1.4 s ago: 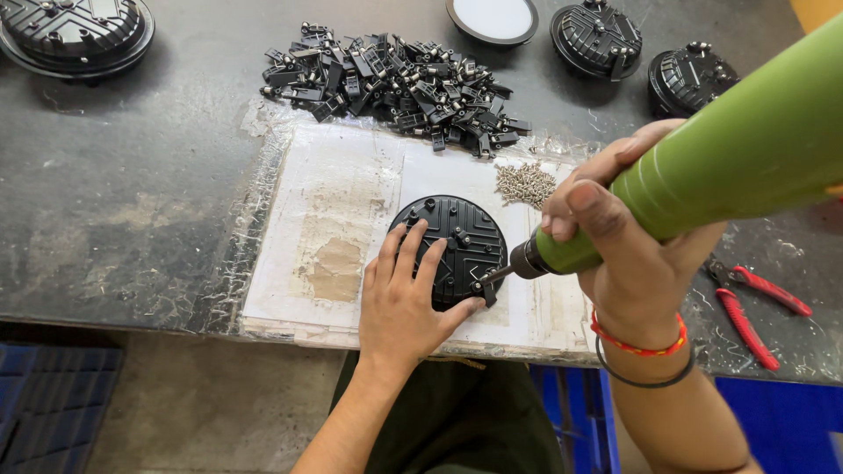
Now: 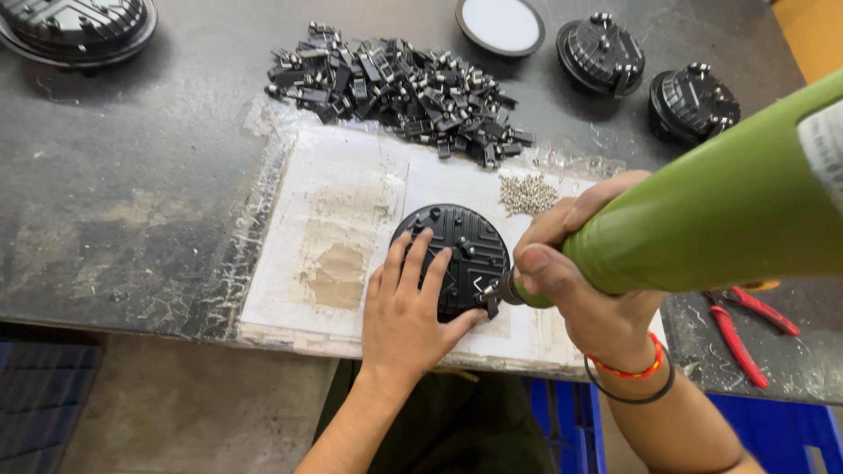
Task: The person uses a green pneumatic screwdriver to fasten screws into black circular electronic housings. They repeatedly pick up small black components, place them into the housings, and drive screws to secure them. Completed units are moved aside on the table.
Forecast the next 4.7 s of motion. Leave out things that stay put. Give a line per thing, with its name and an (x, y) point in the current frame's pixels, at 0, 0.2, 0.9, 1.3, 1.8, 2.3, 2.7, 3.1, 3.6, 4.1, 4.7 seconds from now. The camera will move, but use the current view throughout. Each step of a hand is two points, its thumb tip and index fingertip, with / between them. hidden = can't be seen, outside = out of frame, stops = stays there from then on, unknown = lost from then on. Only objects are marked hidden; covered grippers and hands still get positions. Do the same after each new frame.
green pneumatic screwdriver: (698, 211) (699, 204) (731, 96) (623, 29) (623, 29) (688, 131) (699, 158) (692, 172) (681, 154) (679, 179) (658, 114)
black circular housing: (450, 261) (450, 262) (450, 260) (454, 283) (429, 261) stops
left hand: (481, 317)/(444, 253) (480, 315)/(443, 251) (518, 318)/(492, 294) (455, 296)/(424, 267) (410, 207)/(392, 203) (414, 210)/(398, 203) (417, 213)/(398, 207) (411, 222)/(397, 214) (411, 218)/(397, 211) stops
right hand: (530, 244)/(584, 221) (533, 241)/(584, 216) (799, 196)/(657, 159) (482, 262)/(478, 249) (577, 102)/(606, 12) (575, 173)/(618, 122) (575, 189)/(621, 147) (558, 204)/(607, 168) (553, 190)/(597, 156) (528, 221)/(578, 178) (549, 202)/(578, 139)

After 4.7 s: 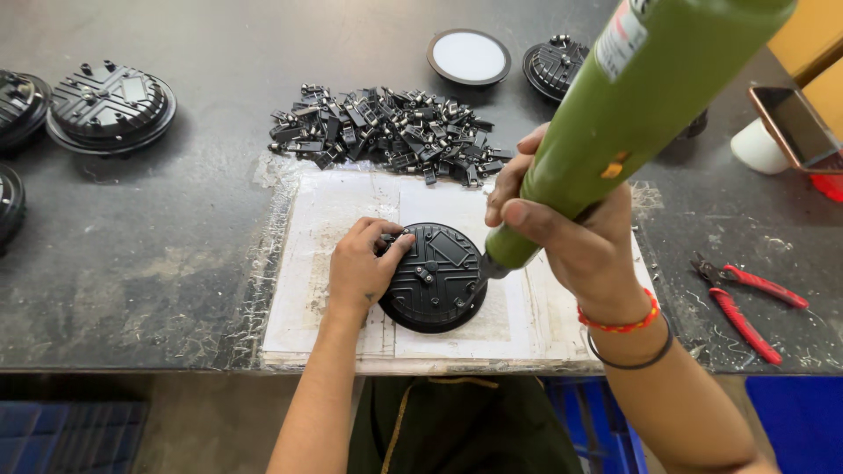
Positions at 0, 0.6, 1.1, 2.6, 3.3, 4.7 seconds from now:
green pneumatic screwdriver: (613, 118) (595, 87) stops
small black spring clip: hidden hidden (316, 166) (469, 329) (468, 330) (478, 337)
left hand: (409, 238)/(399, 235) (345, 159)/(339, 142) (324, 176)/(322, 156) (457, 339)/(454, 327) (446, 326)/(457, 335) (464, 332)/(466, 338)
right hand: (511, 210)/(529, 153) (527, 285)/(521, 267) (507, 298)/(504, 288) (485, 333)/(485, 319) (479, 343)/(477, 353) (489, 338)/(488, 352)

